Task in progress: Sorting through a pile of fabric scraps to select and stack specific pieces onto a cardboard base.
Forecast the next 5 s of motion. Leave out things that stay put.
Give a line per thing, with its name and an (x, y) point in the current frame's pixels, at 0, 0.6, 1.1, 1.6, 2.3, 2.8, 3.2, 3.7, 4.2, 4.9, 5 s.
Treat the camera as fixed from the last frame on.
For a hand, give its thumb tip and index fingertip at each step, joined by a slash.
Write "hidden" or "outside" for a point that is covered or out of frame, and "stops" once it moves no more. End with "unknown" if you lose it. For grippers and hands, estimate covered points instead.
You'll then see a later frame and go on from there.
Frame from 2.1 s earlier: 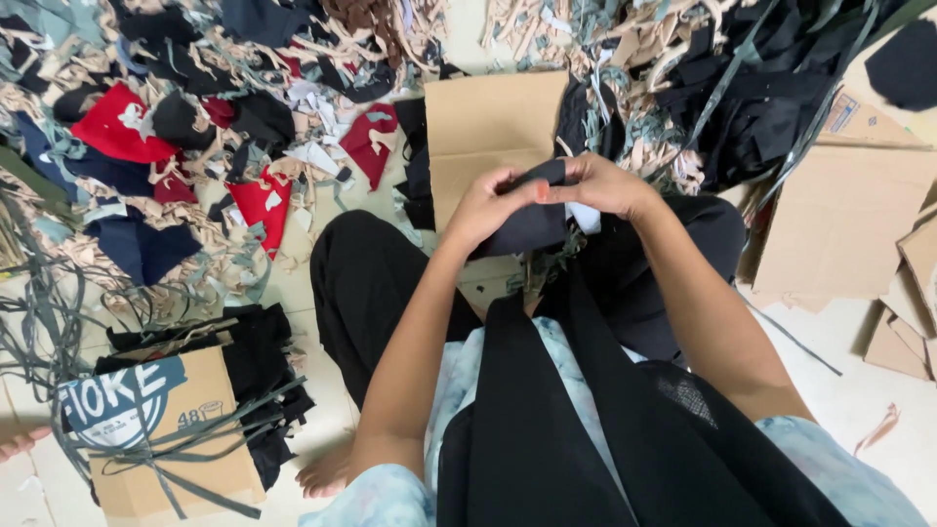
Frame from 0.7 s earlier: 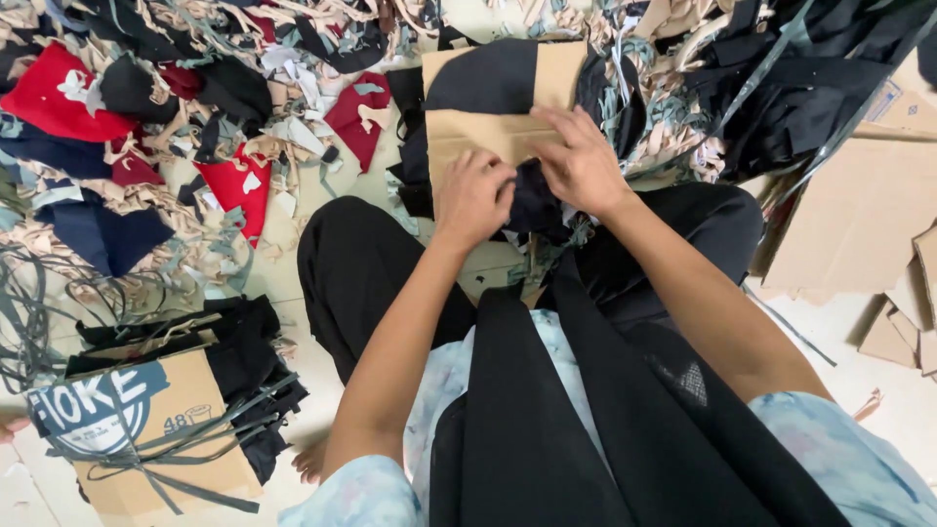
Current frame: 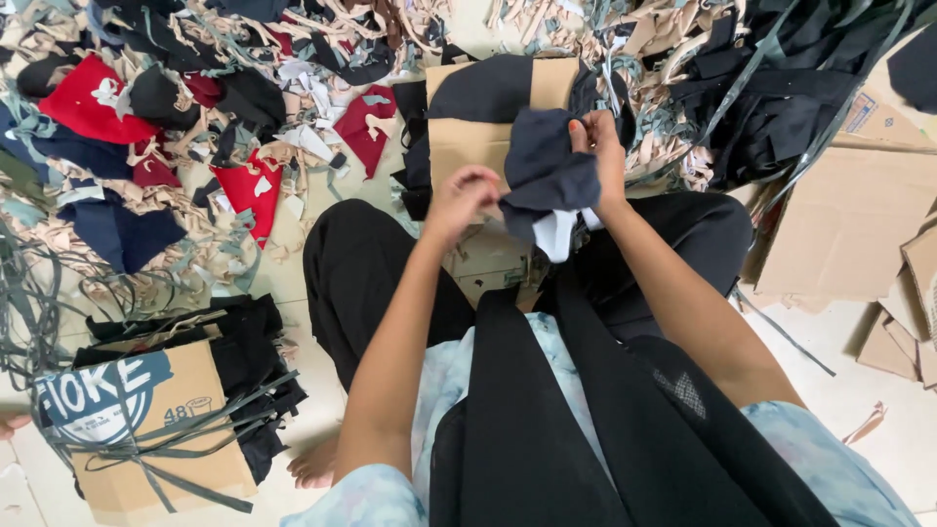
wide navy fabric piece: (548, 164) (545, 161) (496, 130) (484, 137) (483, 142) (465, 128) stops
long navy fabric piece: hidden hidden (507, 248) (507, 248) (507, 248) (518, 257) (536, 194) (545, 80) (530, 92) stops
white fabric scrap: hidden hidden hidden hidden hidden hidden (530, 232) (503, 106) (473, 37) stops
crumpled white fabric scrap: (556, 233) (584, 215) (575, 210) stops
left hand: (496, 189)/(497, 180) (549, 237)/(546, 212) (454, 138)/(441, 122) (421, 149)/(411, 124) (485, 177)/(488, 148) (509, 227)/(507, 221) (533, 219)/(523, 215) (476, 88)/(474, 77) (473, 107)/(450, 110) (536, 135)/(524, 95) (535, 136)/(523, 96)
right hand: (578, 121)/(583, 127) (580, 130)/(574, 125) (566, 128)/(560, 137) (537, 155)/(546, 112) (496, 178)/(497, 139) (512, 229)/(516, 218) (566, 156)/(568, 149) (631, 67)/(626, 71) (583, 96)/(599, 52) (528, 132)/(527, 93) (526, 132)/(527, 94)

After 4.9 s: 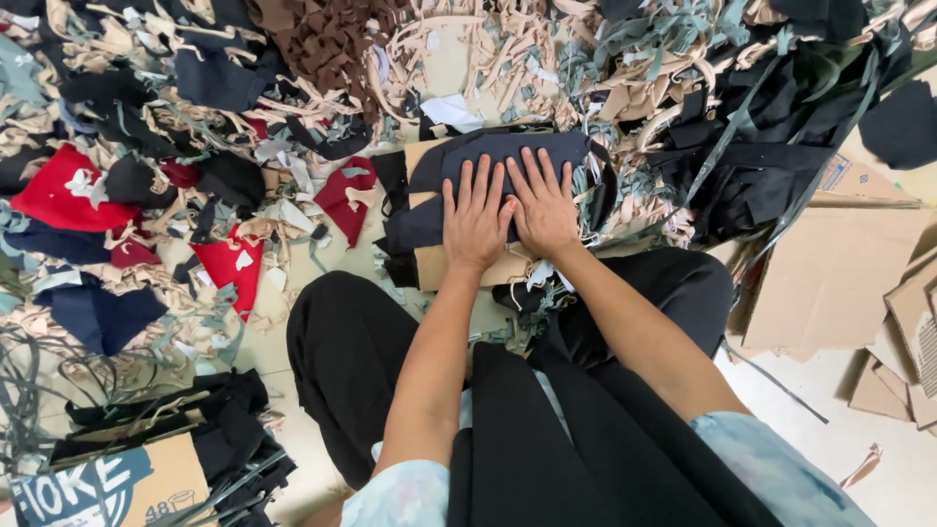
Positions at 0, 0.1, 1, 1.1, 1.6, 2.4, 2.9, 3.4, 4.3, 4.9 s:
black fabric strip: hidden hidden outside outside outside (471, 261) (478, 267) (492, 269) stops
crumpled white fabric scrap: (545, 274) (545, 274) (545, 274) (545, 274) (545, 274) (545, 274) (578, 261) (608, 249) hidden hidden
left hand: (516, 203)/(502, 164) (515, 203)/(501, 164) outside outside (589, 23)/(603, 14) (438, 258)/(415, 251) (465, 277)/(456, 269) (529, 269)/(528, 262) (523, 236)/(519, 194) (597, 198)/(589, 205)
right hand: (507, 196)/(505, 160) (506, 196)/(505, 160) outside outside (613, 11)/(590, 7) (523, 233)/(520, 199) (511, 266)/(522, 229) (608, 260)/(632, 237) (654, 211)/(645, 189) (593, 228)/(601, 211)

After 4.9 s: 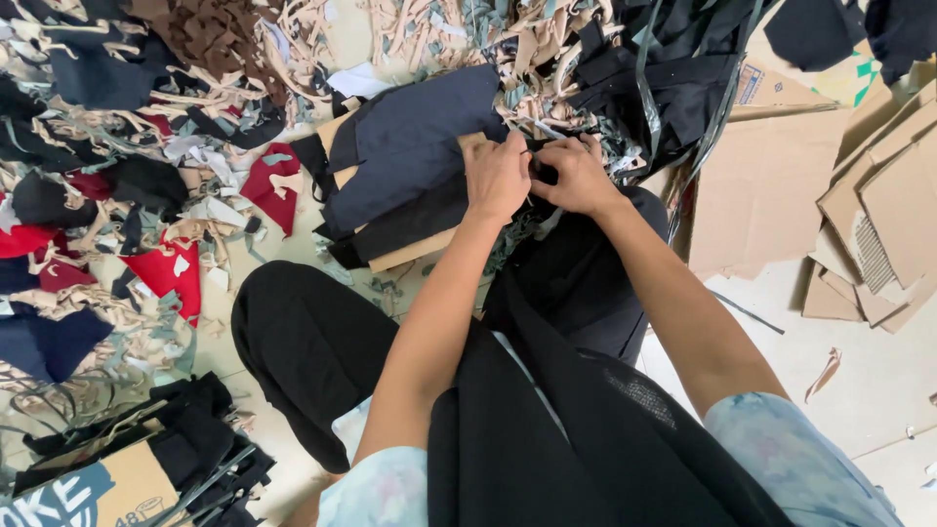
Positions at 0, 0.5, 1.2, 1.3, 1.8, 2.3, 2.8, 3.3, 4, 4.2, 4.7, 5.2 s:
long navy fabric piece: (427, 117) (427, 117) (427, 117) (427, 117) (422, 113) (403, 133) (411, 134) (400, 130) (400, 130) (400, 130) (400, 130) hidden
large black fabric piece: (542, 164) (542, 164) (542, 164) (542, 164) (542, 164) (542, 164) (542, 164) (545, 161) (518, 142) (495, 149) (577, 138) (381, 132)
left hand: (524, 151)/(518, 160) (469, 146)/(466, 125) (357, 174)/(333, 165) (358, 149)/(344, 155) (368, 139)/(360, 146) (338, 149)/(331, 146) (414, 180)/(391, 146) (529, 140)/(525, 139) (467, 130)/(466, 123) (469, 151)/(472, 135) (570, 125)/(574, 115) (312, 142)/(309, 135)
right hand: (529, 182)/(535, 165) (554, 185)/(548, 152) (460, 152)/(476, 108) (478, 119)/(503, 102) (486, 99)/(511, 82) (461, 126)/(463, 95) (428, 177)/(428, 135) (553, 155)/(548, 146) (550, 148)/(550, 128) (500, 174)/(508, 95) (596, 134)/(593, 116) (492, 143)/(455, 124)

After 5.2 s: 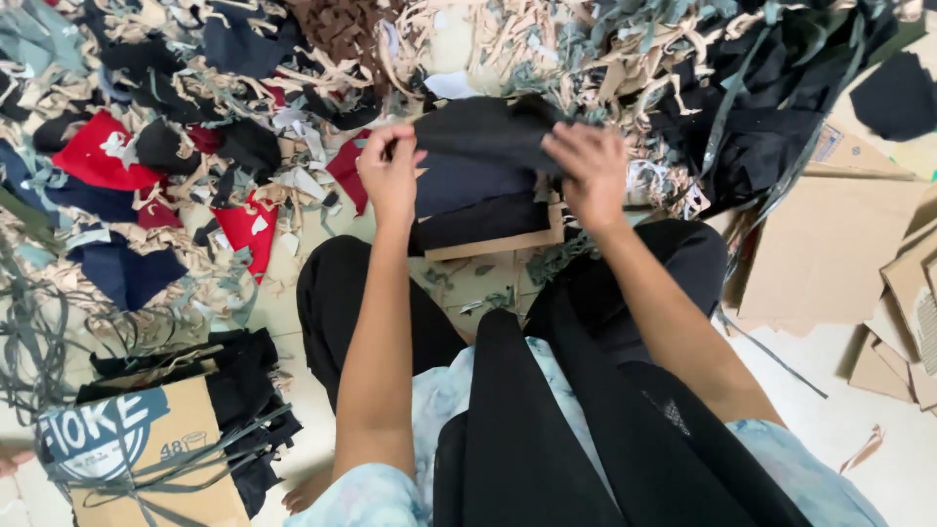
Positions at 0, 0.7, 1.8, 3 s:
large black fabric piece: (488, 135) (480, 154) (493, 158) (500, 168)
small pale pink scrap: hidden (551, 152) (551, 152) (634, 161)
left hand: (410, 137)/(409, 130) (467, 197)/(452, 163) (496, 193)/(479, 156) (497, 186)/(477, 150)
right hand: (573, 162)/(544, 139) (485, 204)/(489, 164) (561, 104)/(569, 96) (625, 158)/(644, 137)

